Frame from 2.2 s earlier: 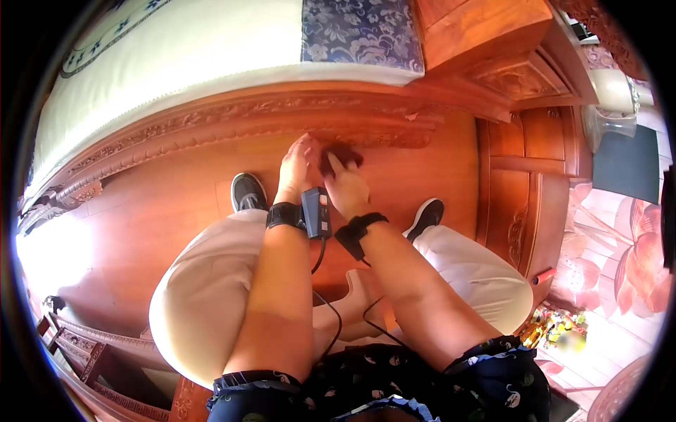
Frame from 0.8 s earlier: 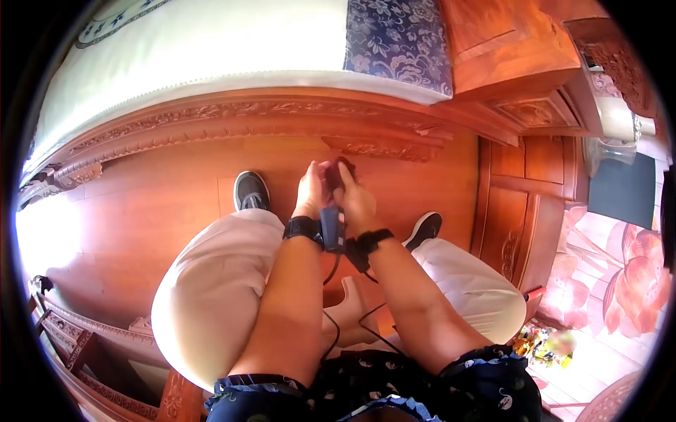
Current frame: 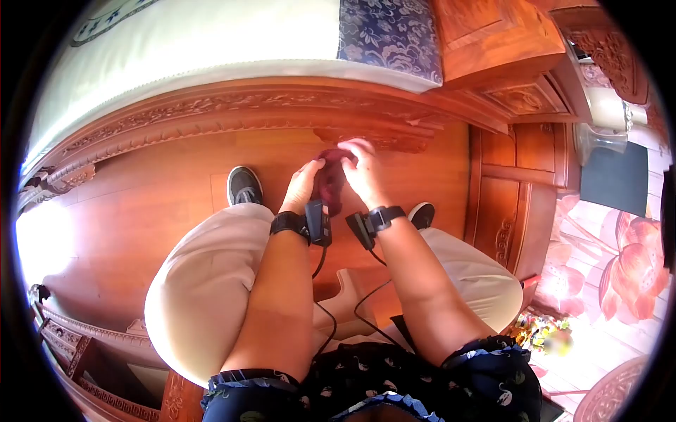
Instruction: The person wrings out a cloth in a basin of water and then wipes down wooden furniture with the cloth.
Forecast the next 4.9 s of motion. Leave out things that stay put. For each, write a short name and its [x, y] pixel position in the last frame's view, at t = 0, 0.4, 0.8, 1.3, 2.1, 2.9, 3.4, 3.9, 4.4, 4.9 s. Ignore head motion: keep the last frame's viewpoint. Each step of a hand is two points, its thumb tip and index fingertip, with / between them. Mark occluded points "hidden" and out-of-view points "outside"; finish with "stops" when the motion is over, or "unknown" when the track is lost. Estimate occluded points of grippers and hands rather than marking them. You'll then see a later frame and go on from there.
dark red cloth: [331, 177] [323, 168] [322, 166] [320, 164] [305, 157] [323, 169] [347, 183] [334, 173] [357, 176] [354, 171]
left hand: [318, 159]/[327, 163] [318, 151]/[319, 150] [317, 150]/[318, 150] [314, 144]/[316, 144] [302, 136]/[304, 136] [310, 152]/[320, 156] [340, 171]/[335, 173] [324, 167]/[324, 165] [347, 157]/[344, 158] [342, 161]/[343, 162]
right hand: [346, 151]/[345, 141] [333, 145]/[331, 152] [333, 147]/[320, 150] [332, 141]/[320, 147] [321, 135]/[305, 139] [340, 145]/[328, 151] [366, 164]/[365, 167] [354, 156]/[356, 162] [386, 153]/[386, 154] [382, 148]/[380, 146]

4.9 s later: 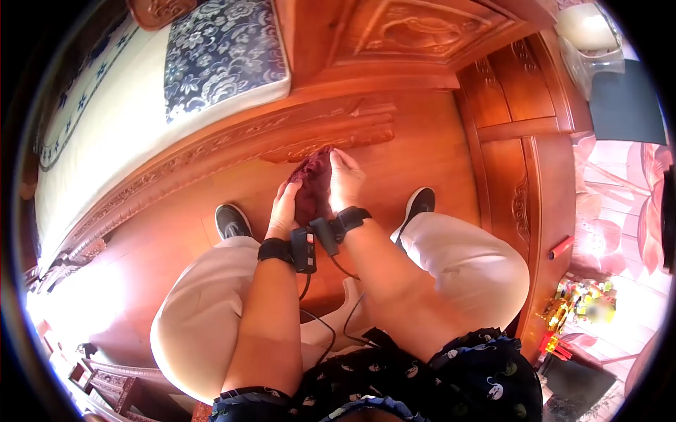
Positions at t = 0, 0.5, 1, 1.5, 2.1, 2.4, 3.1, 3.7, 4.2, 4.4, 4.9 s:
dark red cloth: [312, 185] [310, 183] [310, 182] [315, 183] [317, 181] [314, 182] [321, 170] [323, 175] [319, 180] [326, 177] [329, 171]
left hand: [294, 179]/[301, 177] [300, 175]/[312, 176] [301, 173]/[312, 172] [307, 170]/[315, 168] [309, 171]/[317, 168] [309, 170]/[318, 167] [314, 167]/[315, 162] [312, 162]/[317, 160] [309, 165]/[317, 165] [317, 164]/[322, 164] [323, 156]/[327, 154]
right hand: [333, 152]/[332, 150] [333, 150]/[333, 152] [334, 151]/[331, 154] [338, 151]/[337, 153] [341, 150]/[338, 152] [336, 149]/[333, 153] [338, 162]/[337, 156] [347, 156]/[335, 156] [342, 151]/[340, 152] [355, 147]/[353, 147] [354, 137]/[355, 138]

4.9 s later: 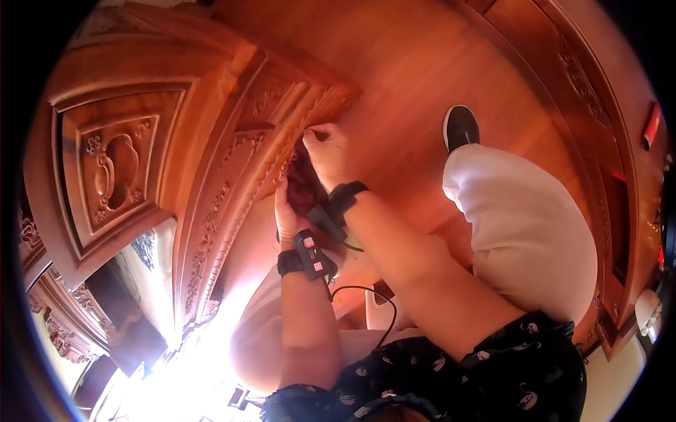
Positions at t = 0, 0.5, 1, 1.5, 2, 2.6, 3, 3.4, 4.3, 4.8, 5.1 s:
dark red cloth: [303, 183] [309, 184] [308, 182] [308, 181] [315, 177] [312, 179] [314, 170] [305, 179] [306, 185] [325, 181] [311, 180]
left hand: [284, 177]/[293, 168] [290, 179]/[303, 169] [291, 179]/[302, 168] [288, 177]/[300, 175] [293, 180]/[305, 169] [290, 183]/[303, 172] [291, 181]/[305, 170] [289, 178]/[298, 174] [290, 180]/[301, 173] [300, 177]/[315, 164] [291, 177]/[303, 166]
right hand: [305, 132]/[309, 131] [312, 134]/[314, 131] [310, 136]/[314, 136] [314, 135]/[316, 136] [328, 142]/[328, 140] [321, 139]/[321, 134] [321, 136]/[323, 137] [308, 131]/[310, 129] [311, 132]/[312, 131] [343, 140]/[345, 142] [320, 134]/[320, 134]

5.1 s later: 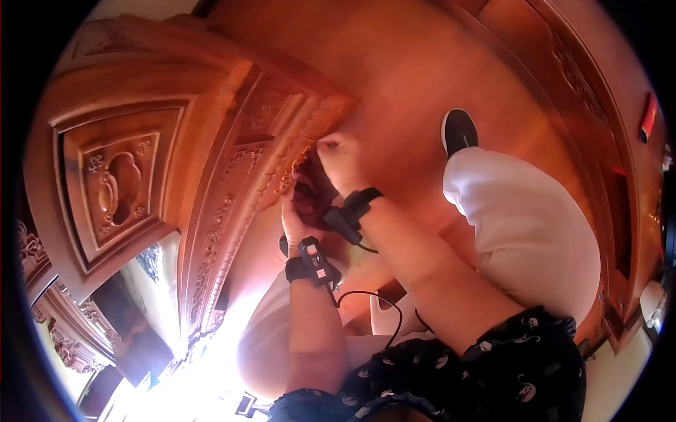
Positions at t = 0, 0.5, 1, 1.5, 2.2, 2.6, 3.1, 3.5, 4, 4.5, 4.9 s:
dark red cloth: [312, 190] [323, 199] [318, 205] [305, 200] [304, 204] [315, 202] [309, 199] [313, 203] [315, 206] [302, 214] [312, 203]
left hand: [292, 187]/[304, 176] [301, 202]/[315, 192] [291, 195]/[314, 184] [295, 202]/[291, 191] [289, 208]/[292, 198] [297, 207]/[308, 200] [294, 203]/[305, 197] [296, 201]/[308, 192] [298, 206]/[305, 198] [290, 217]/[303, 209] [294, 204]/[305, 196]
right hand: [319, 143]/[319, 144] [334, 164]/[335, 159] [317, 165]/[324, 154] [303, 162]/[308, 162] [298, 169]/[305, 163] [312, 173]/[311, 177] [307, 168]/[307, 174] [311, 170]/[316, 168] [314, 177]/[318, 179] [296, 182]/[302, 178] [313, 166]/[318, 166]

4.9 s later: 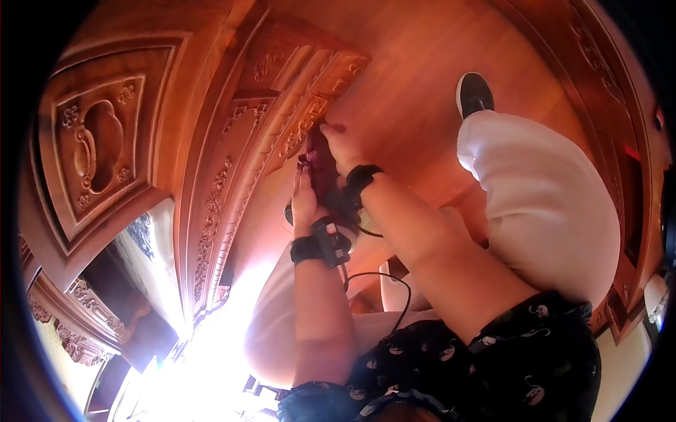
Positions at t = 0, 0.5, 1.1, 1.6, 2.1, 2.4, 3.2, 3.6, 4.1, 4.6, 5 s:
dark red cloth: [320, 166] [308, 173] [306, 170] [321, 179] [301, 180] [312, 181] [308, 179] [297, 179] [299, 180] [299, 185] [296, 188]
left hand: [301, 168]/[312, 159] [293, 179]/[307, 170] [289, 177]/[307, 167] [305, 182]/[317, 175] [286, 182]/[302, 174] [301, 185]/[315, 176] [289, 180]/[308, 174] [283, 186]/[300, 176] [285, 188]/[301, 180] stops
right hand: [321, 127]/[326, 127] [305, 136]/[309, 136] [305, 136]/[308, 136] [309, 138]/[310, 134] [296, 137]/[302, 135] [297, 140]/[302, 138] [295, 135]/[302, 131] [291, 134]/[296, 137] [290, 139]/[296, 140] [286, 143]/[291, 142] [283, 151]/[290, 150]

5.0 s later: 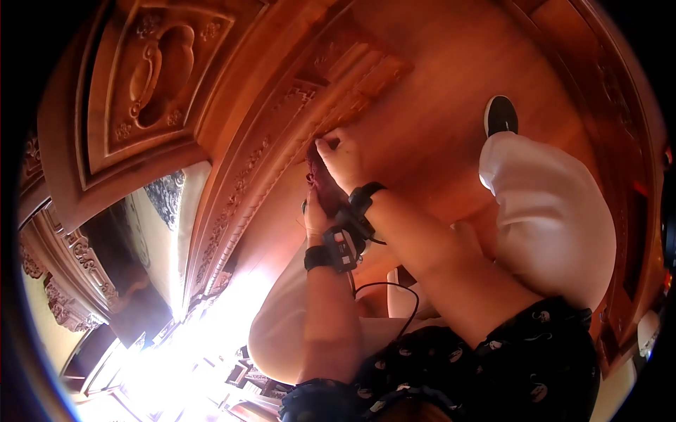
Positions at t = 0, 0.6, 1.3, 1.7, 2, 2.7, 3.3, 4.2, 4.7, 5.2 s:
dark red cloth: [324, 181] [335, 175] [332, 189] [325, 186] [339, 182] [333, 183] [333, 184] [345, 185] [345, 181] [344, 179]
left hand: [312, 185]/[330, 178] [321, 179]/[336, 174] [318, 192]/[328, 186] [311, 186]/[330, 183] [326, 187]/[334, 181] [321, 187]/[337, 183] [319, 184]/[337, 178] [313, 179]/[332, 176] [326, 187]/[337, 184] [324, 181]/[335, 180]
right hand: [319, 143]/[325, 143] [330, 132]/[336, 130] [333, 153]/[336, 154] [319, 146]/[326, 145] [338, 144]/[342, 143] [330, 145]/[334, 146] [331, 146]/[336, 145] [348, 148]/[349, 153] [350, 148]/[355, 149] [352, 135]/[355, 135]

